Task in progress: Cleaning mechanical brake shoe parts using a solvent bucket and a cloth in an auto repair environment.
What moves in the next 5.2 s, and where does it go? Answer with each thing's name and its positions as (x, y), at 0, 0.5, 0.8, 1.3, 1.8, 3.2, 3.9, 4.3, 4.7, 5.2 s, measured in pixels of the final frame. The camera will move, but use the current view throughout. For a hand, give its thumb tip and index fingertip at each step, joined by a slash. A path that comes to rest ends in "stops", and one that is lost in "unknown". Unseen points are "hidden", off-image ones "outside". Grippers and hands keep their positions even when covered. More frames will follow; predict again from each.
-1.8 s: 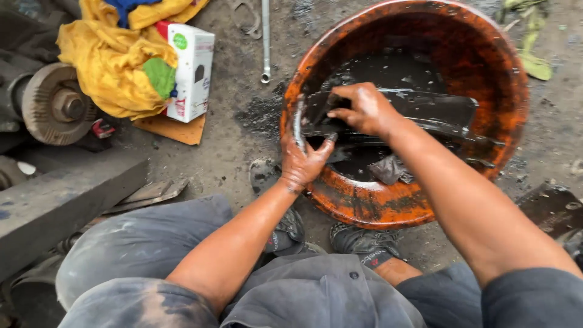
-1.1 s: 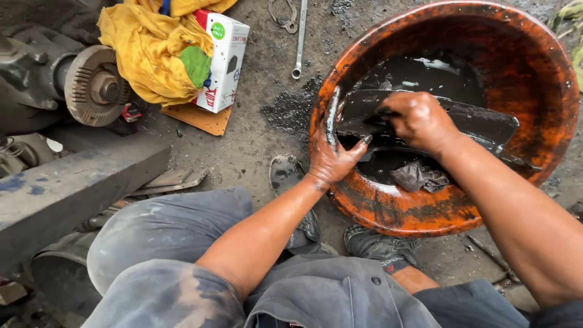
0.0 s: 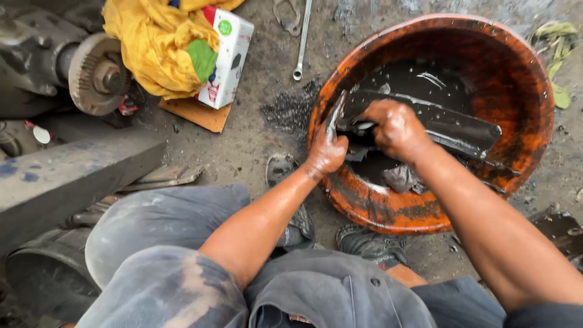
curved black metal brake shoe: (426, 129) (426, 133) (398, 123) (403, 125) (399, 130) (405, 145) (405, 148) (400, 141) (395, 140) (393, 141)
small dark sandpaper piece: (361, 128) (356, 120) (417, 76) (425, 117) (412, 111) (474, 156) (467, 122) (420, 102) (411, 97) (462, 149)
left hand: (341, 135)/(343, 101) (340, 136)/(343, 109) (341, 128)/(345, 91) (338, 133)/(341, 108) (343, 137)/(347, 104) (343, 137)/(360, 101) (342, 136)/(361, 101) (341, 135)/(358, 99) (340, 127)/(360, 93) (341, 125)/(357, 97)
right hand: (379, 130)/(362, 116) (375, 125)/(354, 112) (427, 93)/(419, 70) (438, 130)/(425, 117) (420, 110)/(414, 104) (493, 154)/(485, 148) (478, 137)/(480, 116) (439, 112)/(428, 107) (426, 109)/(418, 95) (477, 164)/(464, 145)

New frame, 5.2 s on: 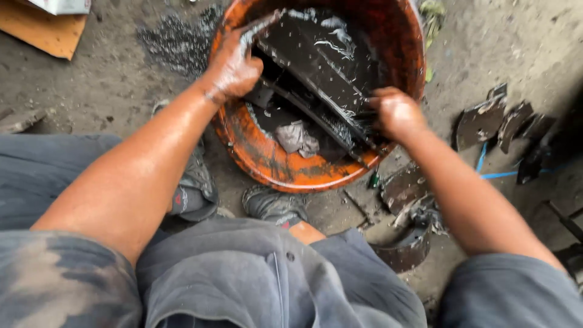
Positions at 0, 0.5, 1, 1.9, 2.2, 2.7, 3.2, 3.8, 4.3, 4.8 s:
curved black metal brake shoe: (314, 80) (312, 77) (311, 77) (325, 89) (316, 78) (326, 75) (329, 80) (328, 78) (323, 80) (326, 83)
small dark sandpaper piece: (369, 109) (368, 110) (362, 105) (349, 126) (349, 122) (346, 107) (307, 101) (290, 84) hidden hidden
left hand: (256, 53)/(279, 12) (253, 57)/(279, 10) (255, 59)/(269, 16) (259, 73)/(266, 39) (246, 73)/(254, 38) (248, 76)/(243, 37) (249, 81)/(248, 68) (246, 83)/(245, 74) (243, 83)/(248, 75) (249, 79)/(257, 55)
right hand: (379, 125)/(371, 106) (381, 104)/(371, 104) (367, 111)/(363, 98) (346, 144)/(347, 133) (339, 139)/(342, 137) (330, 108)/(343, 115) (311, 118)/(318, 106) (293, 93)/(294, 86) (317, 124)/(346, 116) (310, 114)/(323, 105)

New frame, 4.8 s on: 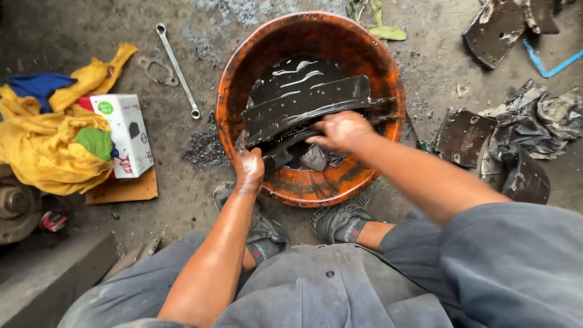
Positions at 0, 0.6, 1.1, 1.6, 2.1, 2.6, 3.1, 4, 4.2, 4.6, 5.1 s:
left hand: (257, 148)/(253, 130) (258, 149)/(259, 141) (257, 145)/(252, 125) (263, 146)/(252, 125) (256, 147)/(257, 145) (253, 146)/(249, 137) (259, 143)/(249, 128) (252, 148)/(253, 151) (255, 143)/(256, 125) (251, 148)/(253, 146) (257, 144)/(250, 127)
right hand: (309, 143)/(319, 126) (278, 143)/(289, 138) (310, 138)/(336, 140) (333, 129)/(361, 131) (346, 129)/(370, 122) (327, 130)/(332, 121) (297, 145)/(291, 126) (334, 144)/(322, 127) (363, 126)/(367, 130) (310, 154)/(308, 132) (299, 150)/(300, 140)

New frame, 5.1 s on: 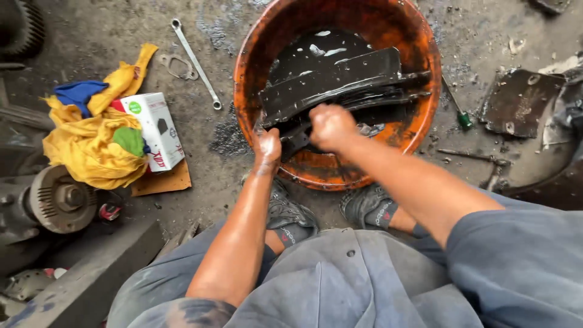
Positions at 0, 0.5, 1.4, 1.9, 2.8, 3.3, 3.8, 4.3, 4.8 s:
curved black metal brake shoe: (332, 91) (331, 85) (339, 92) (331, 83) (352, 94) (276, 52) (265, 70) (290, 96) (286, 94)
small dark sandpaper piece: hidden hidden hidden (357, 107) (354, 137) (349, 137) (326, 129) (351, 122) (349, 143)
left hand: (274, 128)/(266, 112) (275, 126)/(276, 128) (284, 127)/(282, 117) (288, 133)/(290, 132) (360, 84)/(344, 31) (281, 55)/(233, 42) (247, 77)/(191, 80) (249, 132)/(223, 115) (254, 131)/(219, 91)
right hand: (317, 132)/(318, 122) (366, 102)/(384, 106) (327, 127)/(328, 122) (375, 102)/(374, 107) (361, 140)/(360, 133) (361, 124)/(362, 109) (338, 117)/(343, 106) (363, 96)/(368, 72) (357, 130)/(356, 123)

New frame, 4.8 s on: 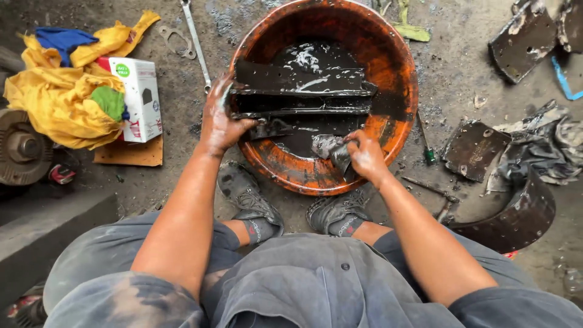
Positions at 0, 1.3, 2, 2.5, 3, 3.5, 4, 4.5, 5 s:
curved black metal brake shoe: (301, 96) (336, 100) (344, 109) (333, 97) (336, 94) (338, 88) (333, 101) (329, 90) (331, 94)
small dark sandpaper piece: (341, 157) (330, 103) (332, 98) (345, 88) (309, 113) (326, 103) (327, 103) (324, 109) hidden
left hand: (260, 124)/(236, 76) (340, 135)/(331, 74) (337, 87)/(333, 68) (307, 91)/(309, 75) (320, 122)/(322, 110) (319, 129)/(328, 112) (318, 127)/(320, 117) stops
right hand: (350, 146)/(350, 139) (344, 94)/(341, 89) (346, 93)/(342, 84) (358, 93)/(357, 88) (317, 127)/(312, 114) (325, 107)/(327, 114) (325, 119)/(321, 111) (338, 110)/(326, 108) (312, 136)/(307, 133)

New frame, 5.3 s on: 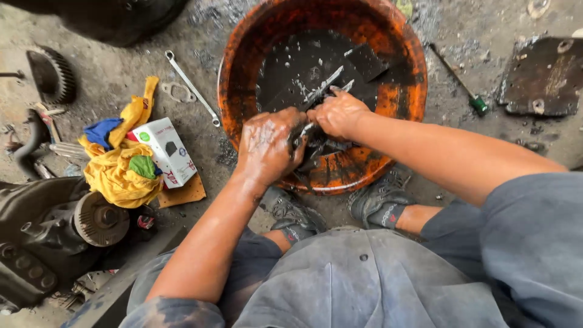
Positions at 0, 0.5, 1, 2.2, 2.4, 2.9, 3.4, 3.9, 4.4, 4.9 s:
curved black metal brake shoe: (302, 102) (307, 106) (315, 104) (316, 97) (310, 112) (304, 108) (306, 111) (271, 138) (277, 124) (283, 123)
small dark sandpaper piece: hidden hidden (330, 98) (304, 132) (338, 94) (321, 112) (375, 80) (500, 29) stops
crumpled gray cloth: (337, 144) (337, 144) (337, 144) (337, 144) (337, 144) (337, 144) (337, 144) (342, 131) (347, 120) hidden
left hand: (304, 138)/(303, 126) (306, 133)/(303, 119) (298, 127)/(297, 112) (289, 123)/(278, 105) (292, 131)/(280, 110) (290, 125)/(280, 106) (301, 135)/(298, 125) (272, 78)/(252, 98) (275, 73)/(244, 63) (291, 91)/(261, 82)
right hand: (321, 122)/(315, 125) (335, 132)/(314, 127) (354, 108)/(334, 104) (320, 153)/(313, 138) (351, 111)/(339, 111) (343, 134)/(331, 126) (382, 88)/(385, 84) (339, 150)/(329, 136) (336, 145)/(330, 129) (342, 106)/(335, 95)

